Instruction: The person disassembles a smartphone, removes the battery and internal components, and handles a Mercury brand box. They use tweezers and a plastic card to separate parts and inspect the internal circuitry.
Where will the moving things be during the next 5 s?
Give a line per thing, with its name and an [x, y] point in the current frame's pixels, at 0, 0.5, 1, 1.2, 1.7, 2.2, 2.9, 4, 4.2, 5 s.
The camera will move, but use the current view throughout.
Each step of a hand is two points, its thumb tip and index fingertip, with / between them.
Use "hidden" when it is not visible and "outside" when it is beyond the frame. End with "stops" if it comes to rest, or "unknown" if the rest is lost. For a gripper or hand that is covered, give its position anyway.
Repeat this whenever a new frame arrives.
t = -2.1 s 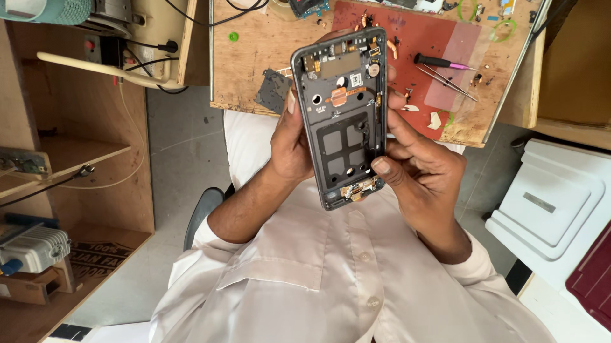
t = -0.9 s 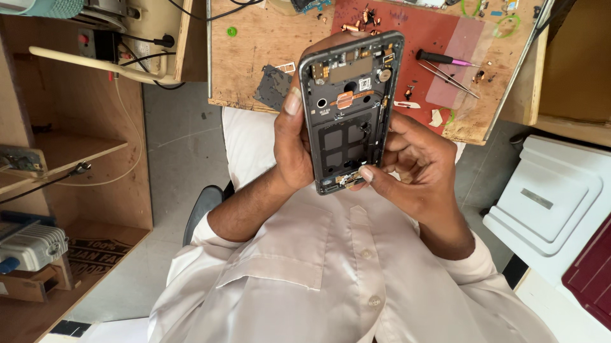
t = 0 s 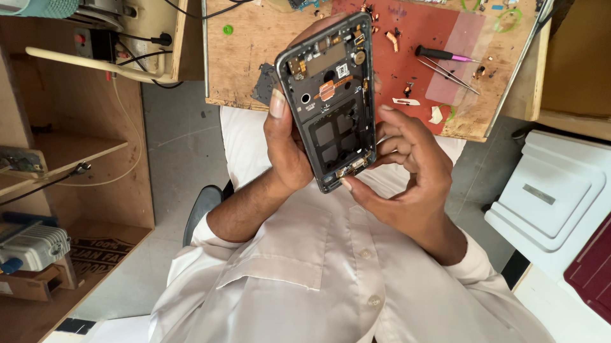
opened gray smartphone frame: [330, 105] [326, 101] [308, 98] [302, 101] [310, 132] [346, 187] [362, 213] [369, 216] [368, 215] [361, 203]
small flex cable: [359, 164] [367, 162] [375, 140] [374, 138] [375, 128] [371, 129] [388, 138] [398, 137] [398, 136] [406, 133]
left hand: [276, 93]/[327, 38] [265, 90]/[332, 69] [249, 98]/[312, 66] [247, 114]/[275, 54] [278, 186]/[239, 92] [320, 235]/[302, 207] [359, 258]/[322, 278] [362, 267]/[327, 282] [361, 274]/[325, 284] [319, 268]/[335, 217]
right hand: [346, 179]/[389, 108] [365, 169]/[396, 124] [385, 149]/[395, 144] [381, 147]/[396, 145] [377, 145]/[382, 134] [369, 132]/[379, 124] [387, 136]/[396, 136] [397, 136]/[399, 139] [396, 136]/[400, 139] [403, 133]/[411, 133]

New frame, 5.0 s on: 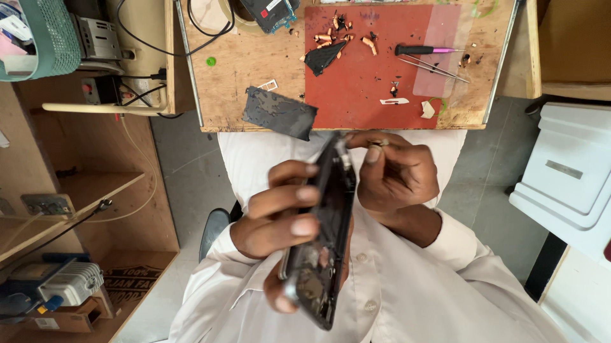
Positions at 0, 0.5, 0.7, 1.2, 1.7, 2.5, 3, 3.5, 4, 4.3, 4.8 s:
opened gray smartphone frame: [325, 229] [242, 145] [266, 153] [259, 147] [270, 143] [250, 155] [270, 176] [259, 172] [260, 166] [260, 166] [261, 157]
small flex cable: [378, 144] [373, 5] hidden hidden hidden hidden hidden hidden hidden hidden hidden
left hand: [291, 296]/[294, 248] [187, 139]/[223, 93] [215, 137]/[259, 105] [207, 136]/[249, 97] [215, 123]/[268, 90] [207, 185]/[216, 114] [248, 231]/[220, 157] [236, 221]/[207, 151] [232, 218]/[206, 147] [224, 210]/[204, 141] [207, 182]/[214, 114]
right hand: [375, 144]/[384, 143] [381, 7]/[384, 1] outside outside outside [318, 189]/[318, 159] [319, 185]/[316, 158] [329, 175]/[326, 166] [334, 171]/[336, 168] [334, 176]/[336, 174] [333, 175]/[339, 176]

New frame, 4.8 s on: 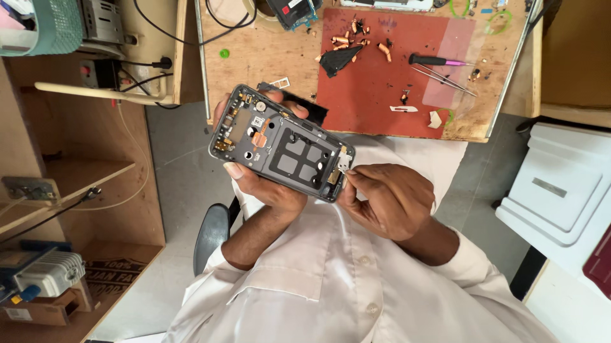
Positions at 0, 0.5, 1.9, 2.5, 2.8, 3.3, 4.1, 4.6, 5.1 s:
opened gray smartphone frame: [283, 146] [292, 137] [290, 178] [294, 161] [298, 158] [340, 192] [364, 196] stops
left hand: [230, 166]/[237, 99] [236, 124]/[287, 92] [261, 223]/[238, 154] [250, 195]/[243, 127] [246, 190]/[244, 125] [275, 156]/[309, 114] [376, 178]/[363, 193] stops
right hand: [350, 170]/[357, 171] [371, 162]/[374, 155] [336, 180]/[350, 165] [343, 176]/[359, 158] [351, 173]/[351, 140] [375, 176]/[376, 142] [395, 178]/[402, 150] [402, 171]/[410, 162] [408, 173]/[425, 164]

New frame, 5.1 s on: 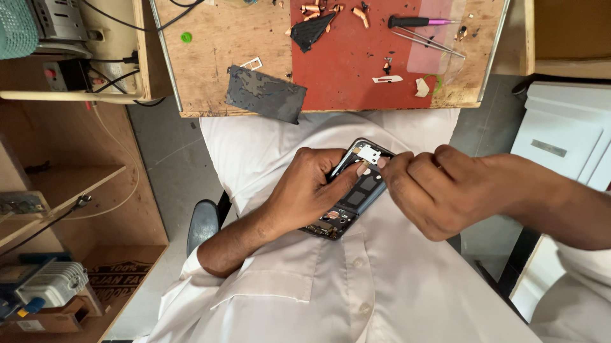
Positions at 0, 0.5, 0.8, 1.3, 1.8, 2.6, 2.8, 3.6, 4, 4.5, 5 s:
opened gray smartphone frame: [351, 190] [347, 187] [350, 184] [350, 177] [348, 176] [349, 174] [351, 176] stops
metal tweezers: [428, 42] [428, 42] [428, 42] [428, 42] [428, 42] [478, 143] [448, 142] [431, 114] [453, 141] [430, 155] [423, 146]
left hand: [361, 167]/[346, 184] [356, 162]/[348, 177] [357, 158]/[350, 172] [354, 154]/[346, 165] [349, 149]/[342, 166] [348, 146]/[347, 163] [352, 148]/[345, 169] [356, 154]/[347, 170] [356, 154]/[348, 169] [354, 151]/[349, 166] [354, 150]/[350, 165]
right hand: [393, 160]/[411, 149] [388, 165]/[384, 153] [369, 151]/[374, 140] [366, 153]/[363, 135] [423, 88]/[427, 72] [418, 136]/[432, 127] [389, 134]/[402, 124] [384, 122]/[393, 118] [391, 131]/[405, 130] [380, 131]/[387, 129] [375, 131]/[385, 129]

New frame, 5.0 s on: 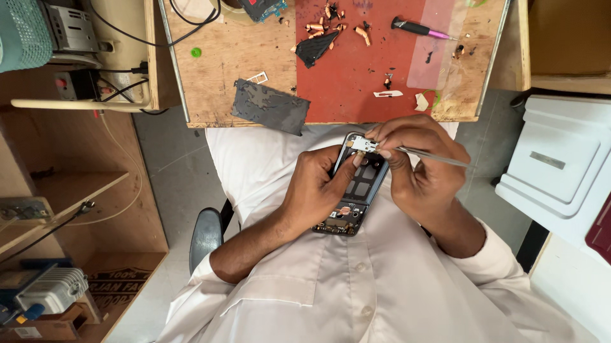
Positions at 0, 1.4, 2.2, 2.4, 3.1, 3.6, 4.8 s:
opened gray smartphone frame: [354, 186] [361, 183] [364, 184] [365, 186] [365, 191] [335, 171] [370, 181]
metal tweezers: [425, 155] [433, 148] [439, 151] [439, 154] [432, 175] [411, 202] [430, 160]
left hand: [358, 157]/[354, 172] [360, 156]/[359, 169] [363, 160]/[362, 173] [365, 161]/[363, 173] [362, 164]/[368, 167] [326, 149]/[329, 160] [365, 167]/[364, 164]
right hand: [379, 140]/[388, 138] [406, 152]/[414, 146] [398, 156]/[413, 151] [400, 158]/[416, 152] [398, 156]/[415, 158] [373, 201]/[388, 187] [382, 156]/[397, 130]

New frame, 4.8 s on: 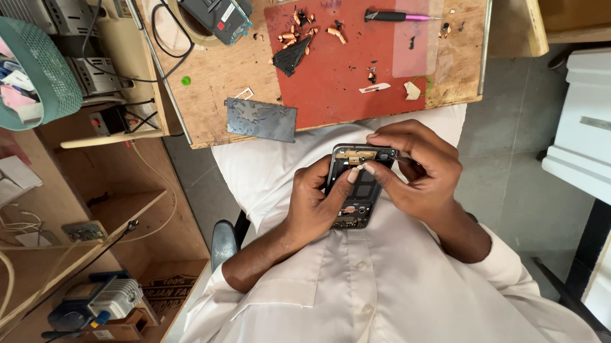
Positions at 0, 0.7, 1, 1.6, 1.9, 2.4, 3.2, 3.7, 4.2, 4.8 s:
opened gray smartphone frame: [358, 187] [363, 178] [369, 176] [369, 179] [367, 180] [365, 179] [366, 172] [364, 170] [365, 170] [351, 172]
metal tweezers: [409, 160] [409, 140] [406, 141] [418, 149] [390, 183] [389, 200] [410, 168] [398, 149] [383, 159] [426, 131]
left hand: [354, 172]/[354, 169] [379, 193]/[345, 129] [385, 203]/[344, 129] [378, 201]/[347, 120] [378, 199]/[342, 124] [380, 200]/[341, 127] [374, 193]/[336, 117] [372, 192]/[331, 116] [370, 192]/[337, 118] [367, 201]/[331, 114]
right hand: [364, 161]/[373, 134] [378, 148]/[384, 141] [378, 150]/[385, 146] [388, 154]/[391, 144] [367, 166]/[379, 152] [370, 149]/[381, 148] [381, 131]/[392, 127] [380, 150]/[390, 132] [388, 150]/[382, 141] [399, 147]/[397, 133]

